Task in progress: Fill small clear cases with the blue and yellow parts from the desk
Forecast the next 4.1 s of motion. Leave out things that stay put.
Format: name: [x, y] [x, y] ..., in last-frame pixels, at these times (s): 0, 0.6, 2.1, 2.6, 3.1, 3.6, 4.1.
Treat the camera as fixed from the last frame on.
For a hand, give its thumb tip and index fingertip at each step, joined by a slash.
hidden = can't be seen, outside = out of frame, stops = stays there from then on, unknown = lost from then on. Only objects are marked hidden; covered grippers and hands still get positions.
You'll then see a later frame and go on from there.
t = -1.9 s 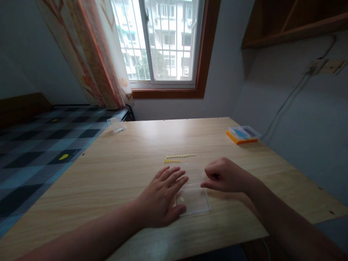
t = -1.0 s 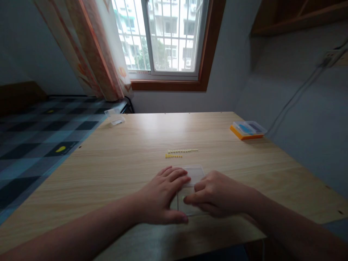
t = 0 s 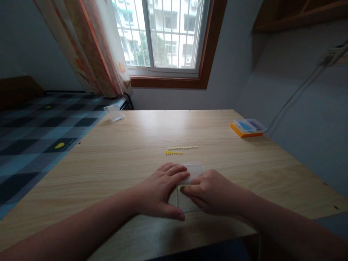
small pale yellow part: [169, 149] [169, 149] [167, 144] [165, 142] [197, 191] [186, 192] [187, 193]
right hand: [189, 196]/[191, 198] [190, 195]/[193, 197] [166, 144]/[166, 142] [166, 142]/[167, 142] [200, 192]/[200, 193] [194, 191]/[194, 196] [194, 194]/[198, 198]

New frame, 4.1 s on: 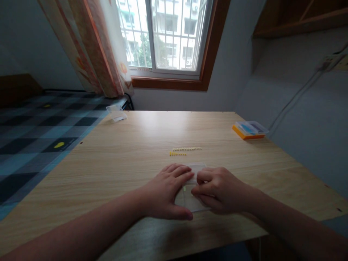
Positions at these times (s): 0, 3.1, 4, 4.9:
small pale yellow part: [192, 194] [186, 188] stops
small pale yellow part: [174, 150] [174, 150] [172, 145] [197, 152]
right hand: [199, 195]/[203, 199] [198, 172]/[187, 161] [172, 144]/[172, 144] [197, 154]/[196, 155]

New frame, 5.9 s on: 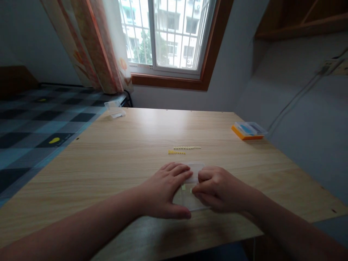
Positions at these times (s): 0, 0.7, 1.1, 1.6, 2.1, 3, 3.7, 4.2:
small pale yellow part: [191, 191] [187, 186] stops
small pale yellow part: [175, 148] [175, 148] [175, 148] [175, 148] [175, 148] [172, 144] [179, 145] [194, 194]
right hand: [199, 194]/[204, 200] [193, 189]/[201, 196] [193, 189]/[202, 196] [193, 190]/[202, 197] [198, 156]/[195, 159] [173, 144]/[172, 145] [181, 145]/[180, 147] [198, 196]/[198, 201]

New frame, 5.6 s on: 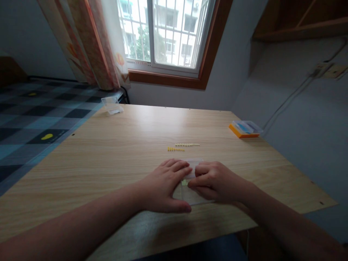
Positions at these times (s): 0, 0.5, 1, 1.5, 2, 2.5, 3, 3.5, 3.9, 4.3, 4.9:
small pale yellow part: [192, 145] [192, 145] [192, 145] [192, 145] [192, 145] [194, 144] [194, 146] [203, 147] [195, 186] [196, 186] [189, 181]
right hand: [195, 187]/[196, 192] [195, 187]/[194, 192] [202, 150]/[198, 151] [202, 139]/[198, 138] [197, 146]/[192, 145] [197, 146]/[193, 145] [196, 148]/[193, 147] [203, 151]/[201, 153] [199, 188]/[199, 193] [202, 186]/[201, 191] [200, 188]/[196, 191]

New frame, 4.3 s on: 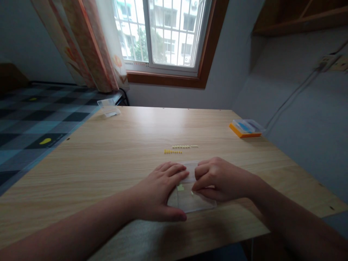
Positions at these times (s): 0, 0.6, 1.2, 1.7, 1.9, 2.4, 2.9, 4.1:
small pale yellow part: [192, 193] [185, 188] stops

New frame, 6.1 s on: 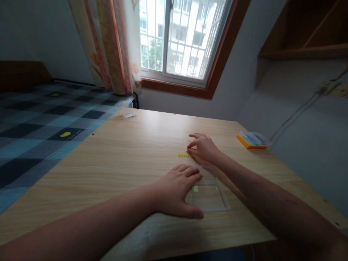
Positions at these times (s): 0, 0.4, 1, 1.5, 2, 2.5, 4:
small pale yellow part: [188, 150] [207, 184] [207, 194] [201, 188] stops
right hand: [188, 149]/[188, 149] [209, 185]/[205, 186] [211, 192]/[210, 197] [205, 190]/[206, 193] [205, 188]/[207, 193] [206, 190]/[208, 196] [191, 149]/[189, 150]

